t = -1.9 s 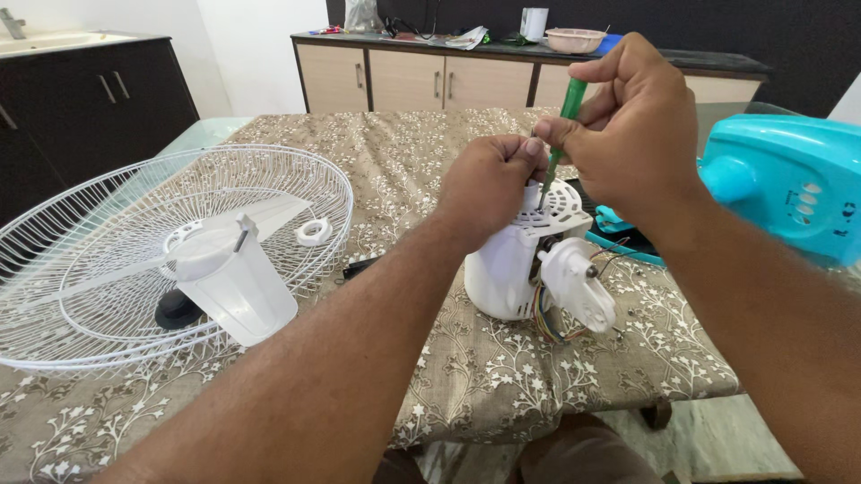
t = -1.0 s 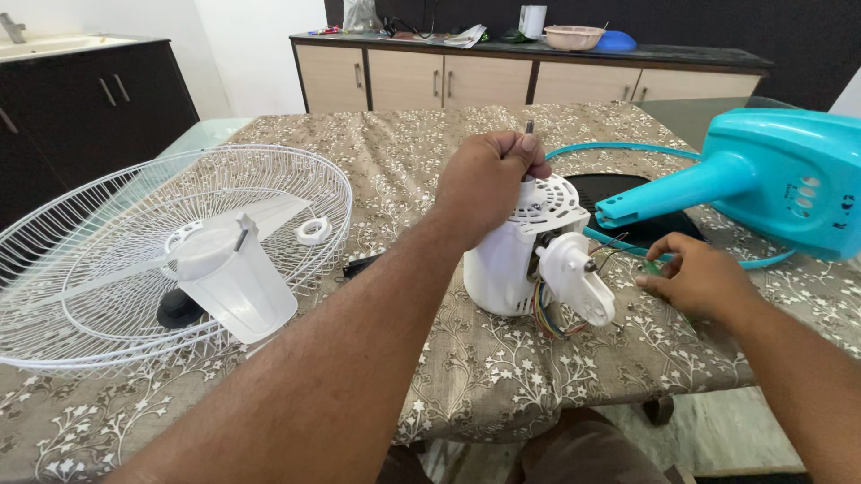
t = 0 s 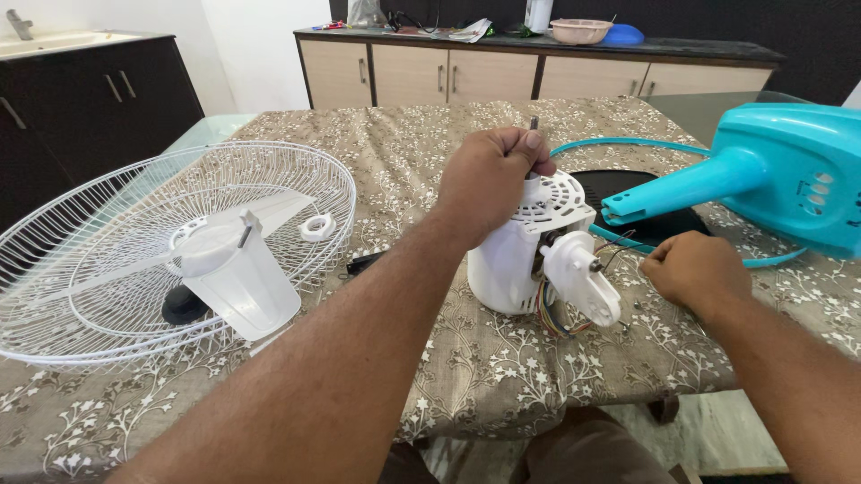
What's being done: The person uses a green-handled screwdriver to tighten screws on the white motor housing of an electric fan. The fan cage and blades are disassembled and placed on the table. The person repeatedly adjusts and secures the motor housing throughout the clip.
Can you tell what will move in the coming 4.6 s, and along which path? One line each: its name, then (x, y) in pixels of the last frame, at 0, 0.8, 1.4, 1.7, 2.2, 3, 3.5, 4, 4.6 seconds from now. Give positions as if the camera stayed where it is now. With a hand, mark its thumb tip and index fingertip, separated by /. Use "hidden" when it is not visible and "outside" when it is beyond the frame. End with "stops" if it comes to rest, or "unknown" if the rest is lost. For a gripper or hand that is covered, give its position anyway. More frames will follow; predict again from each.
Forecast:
white fan motor housing: (526, 249) (559, 247) (540, 237) (543, 242) (542, 249) stops
left hand: (538, 138)/(546, 168) (604, 118)/(605, 159) (567, 129)/(570, 154) (563, 142)/(561, 173) (575, 141)/(569, 174) (579, 144)/(578, 175) (578, 139)/(579, 170) (583, 143)/(579, 177) (581, 146)/(577, 173)
right hand: (645, 268)/(655, 264) (594, 173)/(557, 172) (613, 182)/(605, 186) (607, 178)/(604, 180) (582, 187)/(577, 196) (581, 213)/(586, 221) (573, 205)/(588, 216) (569, 204)/(590, 212) (567, 203)/(579, 213)

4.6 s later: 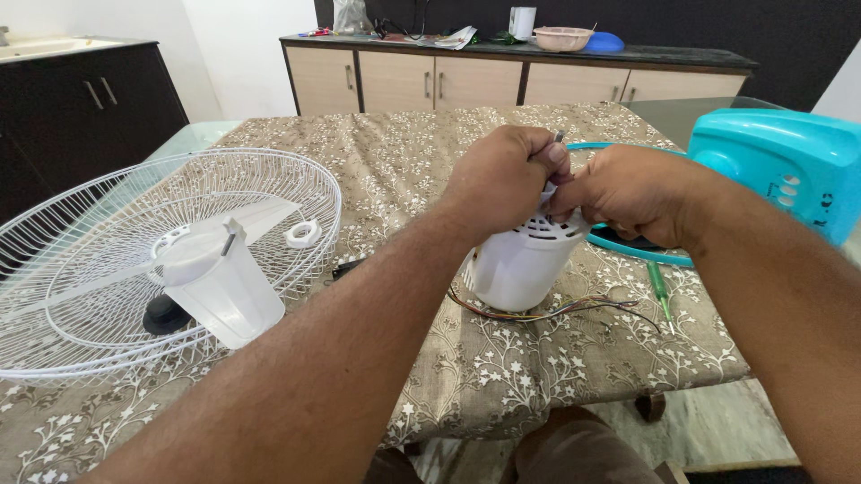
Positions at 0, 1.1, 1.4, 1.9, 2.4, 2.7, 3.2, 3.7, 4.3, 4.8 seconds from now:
green-handled screwdriver: (659, 292) (659, 292) (667, 295) (660, 211) (583, 124) (570, 127) (554, 129) (551, 135) (546, 134) (544, 134)
left hand: (564, 149)/(560, 176) (548, 138)/(550, 169) (545, 136)/(549, 173) (541, 135)/(545, 167) (542, 137)/(543, 170) (545, 136)/(544, 170) (544, 140)/(542, 168) (540, 143)/(541, 171) (537, 133)/(542, 170) (535, 140)/(543, 166)
right hand: (551, 205)/(563, 215) (624, 188)/(636, 201) (642, 276)/(681, 288) (653, 197)/(655, 201) (584, 106)/(602, 63) (572, 110)/(587, 66) (542, 110)/(557, 74) (535, 97)/(561, 82) (535, 96)/(550, 76) (524, 106)/(549, 78)

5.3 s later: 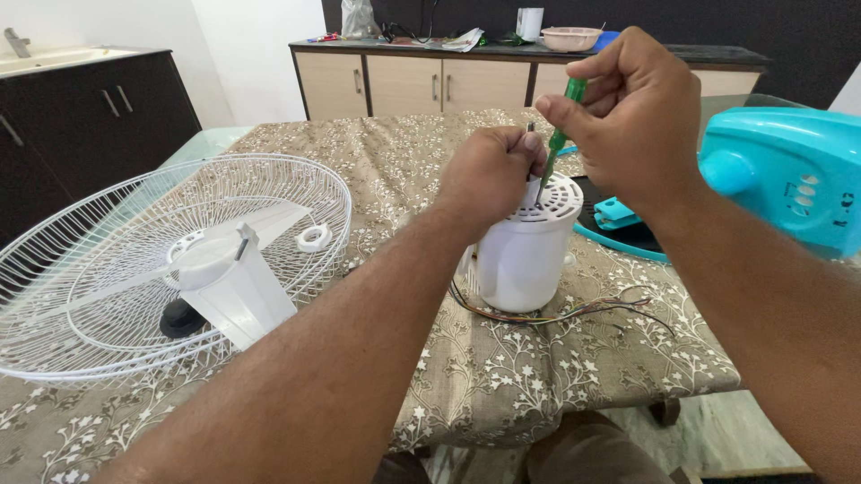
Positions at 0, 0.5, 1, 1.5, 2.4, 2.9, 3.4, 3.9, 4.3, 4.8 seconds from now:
green-handled screwdriver: (560, 134) (551, 135) (534, 141) (541, 141) (552, 139) (554, 138) (557, 139) (567, 134) stops
left hand: (539, 134)/(543, 173) (533, 137)/(540, 176) (530, 137)/(543, 165) (535, 138)/(541, 170) (538, 136)/(539, 176) (536, 134)/(540, 172) (535, 140)/(536, 176) (534, 176)/(484, 137) (559, 239)/(468, 175) (559, 234)/(469, 174)
right hand: (542, 102)/(573, 81) (537, 119)/(552, 85) (532, 119)/(536, 88) (534, 110)/(541, 89) (542, 113)/(566, 92) (542, 117)/(569, 85) (542, 121)/(582, 90) (549, 116)/(588, 84) (545, 120)/(569, 66) (572, 113)/(583, 78)

